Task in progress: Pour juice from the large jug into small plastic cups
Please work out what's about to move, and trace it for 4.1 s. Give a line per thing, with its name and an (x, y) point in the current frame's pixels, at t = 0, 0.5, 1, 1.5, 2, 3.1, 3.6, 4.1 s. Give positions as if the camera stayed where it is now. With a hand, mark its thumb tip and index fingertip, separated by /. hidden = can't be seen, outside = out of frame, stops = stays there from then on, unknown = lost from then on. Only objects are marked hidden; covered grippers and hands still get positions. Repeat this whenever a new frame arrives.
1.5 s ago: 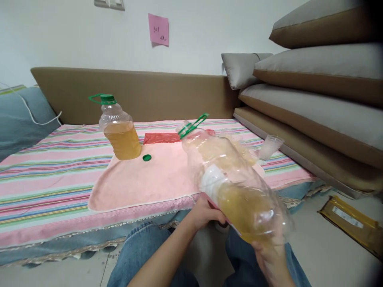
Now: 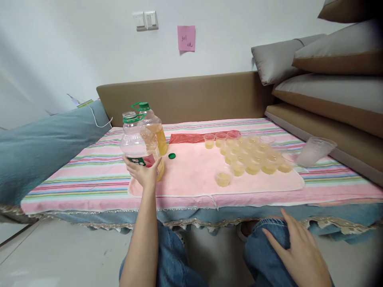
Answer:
small clear plastic cup: (223, 178) (223, 178) (222, 176) (211, 150) (212, 145) stops
left hand: (161, 158)/(123, 156) (207, 173)/(196, 157) (229, 179)/(212, 161) (216, 150)/(203, 139) (217, 146)/(202, 137) (218, 170)/(216, 171) (215, 165)/(217, 173) (213, 165)/(214, 171)
right hand: (270, 229)/(281, 209) (242, 190)/(241, 179) (235, 195)/(230, 184) (239, 193)/(232, 182) (241, 193)/(235, 182) (243, 188)/(238, 181) (307, 168)/(318, 167) unknown

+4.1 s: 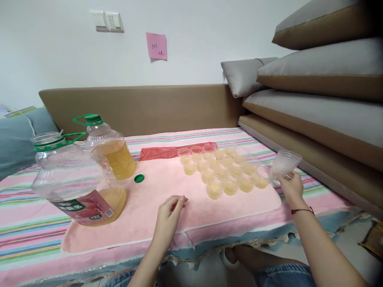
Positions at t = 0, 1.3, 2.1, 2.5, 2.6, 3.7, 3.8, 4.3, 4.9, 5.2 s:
stack of empty clear plastic cups: hidden (213, 237) (211, 239) (210, 241) (210, 241) (207, 245) (205, 245) (213, 241) (324, 190) (309, 172)
small clear plastic cup: hidden hidden hidden hidden hidden hidden (199, 220) (183, 203) (190, 194) (195, 195)
left hand: (185, 197)/(188, 202) (207, 231)/(195, 194) (202, 218)/(186, 190) (201, 216)/(184, 189) (201, 216)/(184, 190) (205, 223)/(188, 191) (203, 221)/(186, 190) (171, 202)/(159, 180) (202, 197)/(182, 180) (202, 201)/(184, 180)

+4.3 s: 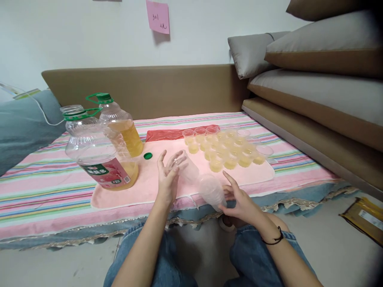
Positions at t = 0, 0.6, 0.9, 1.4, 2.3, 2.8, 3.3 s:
stack of empty clear plastic cups: (214, 193) (308, 150) (300, 143) (285, 140) (282, 147) stops
small clear plastic cup: (189, 170) (193, 167) (197, 168) (199, 173) stops
left hand: (179, 165)/(167, 152) (204, 168)/(186, 155) (204, 171)/(188, 155) (199, 182)/(180, 157) (162, 192)/(154, 192) (155, 194)/(155, 199) (120, 175)/(73, 174)
right hand: (221, 205)/(223, 173) (281, 169)/(324, 157) (280, 158)/(319, 151) (273, 154)/(302, 147) unknown

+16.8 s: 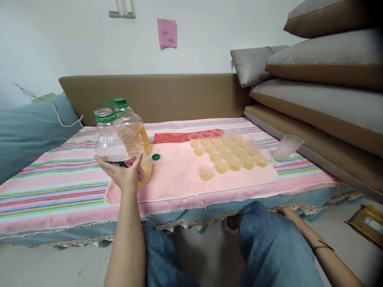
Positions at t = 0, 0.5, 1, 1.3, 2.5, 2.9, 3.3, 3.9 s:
small clear plastic cup: (206, 171) (206, 171) (206, 171) (205, 171) (204, 154) stops
left hand: (142, 156)/(95, 156) (144, 160)/(96, 156) (206, 179)/(193, 164) (209, 174)/(203, 167) (207, 159)/(200, 155) (204, 158)/(196, 154) (193, 156)/(192, 161) (182, 154)/(188, 163)
right hand: (265, 210)/(274, 216) (226, 179)/(225, 178) (211, 182)/(211, 174) (210, 182)/(211, 173) (212, 180)/(214, 172) (253, 163)/(256, 167) (292, 154)/(298, 156) unknown

